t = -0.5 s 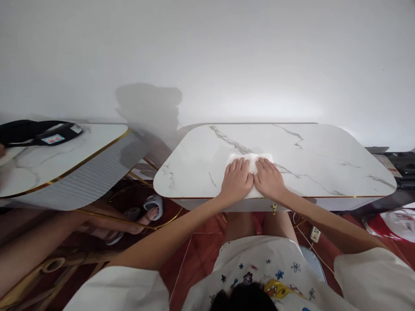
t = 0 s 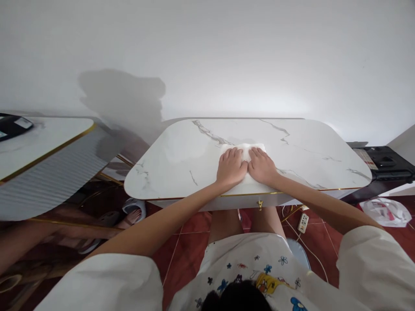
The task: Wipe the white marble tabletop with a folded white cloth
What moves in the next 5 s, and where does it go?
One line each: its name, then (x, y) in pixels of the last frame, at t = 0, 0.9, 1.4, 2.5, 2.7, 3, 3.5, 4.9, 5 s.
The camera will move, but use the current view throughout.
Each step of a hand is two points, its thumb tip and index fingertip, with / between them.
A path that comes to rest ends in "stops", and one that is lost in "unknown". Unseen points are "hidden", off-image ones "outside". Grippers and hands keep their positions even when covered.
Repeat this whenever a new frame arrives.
folded white cloth: (246, 166) (243, 128) (246, 121) (250, 143) (249, 151) (246, 166) (258, 170) (253, 123) (253, 122)
left hand: (243, 161)/(244, 153) (240, 126)/(241, 122) (245, 119)/(245, 117) (247, 141)/(250, 137) (246, 149)/(248, 143) (244, 161)/(245, 153) (255, 168)/(256, 160) (253, 121)/(253, 120) (254, 120)/(254, 120)
right hand: (250, 160)/(248, 152) (247, 126)/(244, 126) (251, 119)/(249, 120) (254, 141)/(253, 136) (253, 149)/(253, 142) (251, 161)/(252, 151) (264, 168)/(262, 157) (259, 121)/(255, 121) (260, 120)/(256, 120)

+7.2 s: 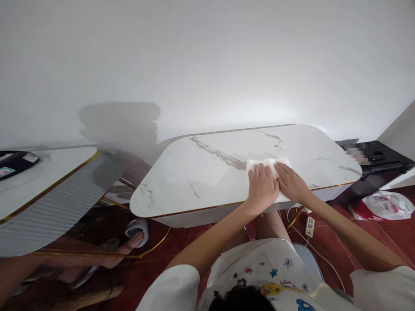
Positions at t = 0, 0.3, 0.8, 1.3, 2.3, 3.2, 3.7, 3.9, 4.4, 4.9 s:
folded white cloth: (270, 178) (276, 165) (268, 145) (256, 135) (264, 133) (271, 152) (277, 171) (283, 175) (283, 157) (265, 135)
left hand: (274, 178)/(270, 169) (279, 163)/(276, 160) (268, 144)/(266, 143) (257, 133)/(256, 134) (266, 132)/(264, 131) (274, 150)/(271, 148) (279, 171)/(276, 162) (285, 176)/(280, 165) (284, 155)/(281, 153) (267, 134)/(266, 134)
right hand: (278, 176)/(273, 166) (281, 162)/(278, 155) (271, 143)/(268, 138) (261, 133)/(257, 129) (268, 131)/(266, 128) (276, 149)/(273, 143) (283, 169)/(279, 159) (289, 174)/(283, 163) (286, 154)/(283, 147) (271, 134)/(267, 130)

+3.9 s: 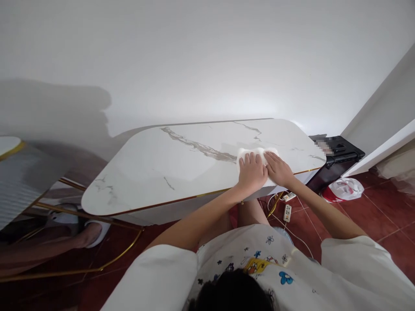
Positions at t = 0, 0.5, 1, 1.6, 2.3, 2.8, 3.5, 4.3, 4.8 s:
folded white cloth: (261, 165) (262, 149) (245, 128) (247, 124) (259, 137) (261, 161) (269, 143) (255, 124) (261, 126)
left hand: (263, 165)/(259, 156) (262, 147)/(260, 145) (247, 127)/(246, 127) (250, 122)/(249, 123) (261, 136)/(259, 134) (265, 160)/(262, 152) (271, 143)/(268, 142) (258, 123)/(255, 123) (265, 124)/(262, 123)
right hand: (266, 164)/(261, 154) (265, 146)/(262, 140) (250, 127)/(247, 123) (253, 122)/(250, 119) (263, 135)/(260, 131) (268, 159)/(262, 150) (273, 142)/(268, 136) (260, 122)/(256, 119) (268, 124)/(264, 121)

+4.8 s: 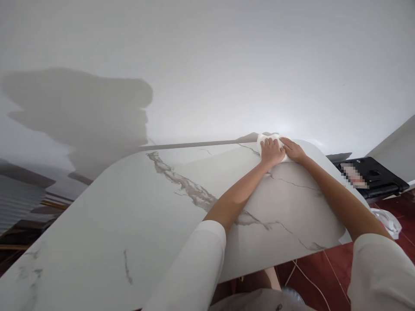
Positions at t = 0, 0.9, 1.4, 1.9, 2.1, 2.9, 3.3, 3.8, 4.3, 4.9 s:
folded white cloth: (274, 147) (293, 190) (306, 210) (306, 184) (299, 173) (280, 145) (285, 143) (300, 159) (313, 196) (329, 187)
left hand: (280, 147)/(276, 145) (304, 195)/(295, 185) (321, 219)/(307, 201) (320, 189)/(311, 180) (312, 176)/(304, 170) (291, 146)/(285, 143) (294, 144)/(288, 141) (308, 162)/(301, 156) (329, 201)/(314, 183) (345, 191)/(330, 176)
right hand: (283, 145)/(278, 139) (304, 187)/(295, 174) (319, 208)/(306, 191) (318, 182)/(309, 171) (311, 170)/(303, 161) (289, 142)/(284, 138) (294, 142)/(289, 136) (308, 159)/(302, 150) (326, 193)/(315, 178) (342, 184)/(330, 172)

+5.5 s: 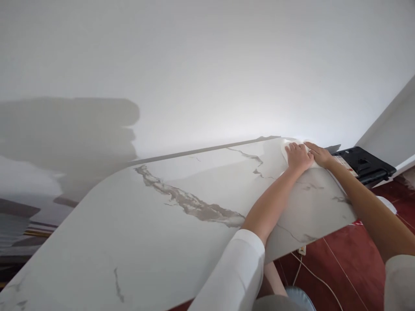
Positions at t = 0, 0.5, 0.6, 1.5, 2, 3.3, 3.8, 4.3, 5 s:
folded white cloth: (299, 153) (281, 145) (272, 145) (176, 163) (112, 191) (116, 221) (132, 181) (141, 168) (128, 192)
left hand: (309, 152)/(300, 148) (288, 144)/(283, 141) (278, 144)/(273, 141) (172, 165)/(177, 160) (106, 194)/(115, 180) (107, 227)/(113, 209) (126, 185)/(133, 174) (135, 169)/(140, 161) (122, 197)/(131, 184)
right hand: (309, 150)/(301, 144) (290, 143)/(284, 137) (281, 142)/(276, 137) (180, 159)/(180, 155) (117, 185)/(122, 177) (122, 214)/(123, 201) (135, 177)/(138, 171) (144, 164)/(146, 162) (132, 190)/(136, 182)

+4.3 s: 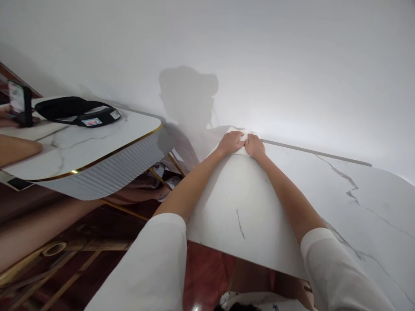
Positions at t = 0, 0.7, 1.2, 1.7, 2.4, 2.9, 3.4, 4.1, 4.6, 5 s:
folded white cloth: (243, 142) (237, 155) (224, 184) (230, 204) (247, 159) (248, 146) (258, 144) (246, 173) (218, 201) (230, 212)
left hand: (242, 141)/(244, 136) (235, 158)/(239, 151) (222, 186)/(229, 172) (226, 208)/(231, 189) (244, 162)/(248, 155) (247, 148)/(250, 143) (256, 145)/(260, 140) (242, 176)/(250, 165) (214, 206)/(225, 187) (228, 220)/(234, 196)
right hand: (248, 139)/(246, 138) (242, 156)/(242, 151) (230, 183)/(235, 171) (235, 205)/(239, 188) (251, 159)/(251, 155) (253, 145)/(251, 141) (262, 143)/(261, 139) (250, 173)/(254, 163) (222, 201)/(227, 184) (236, 213)/(237, 193)

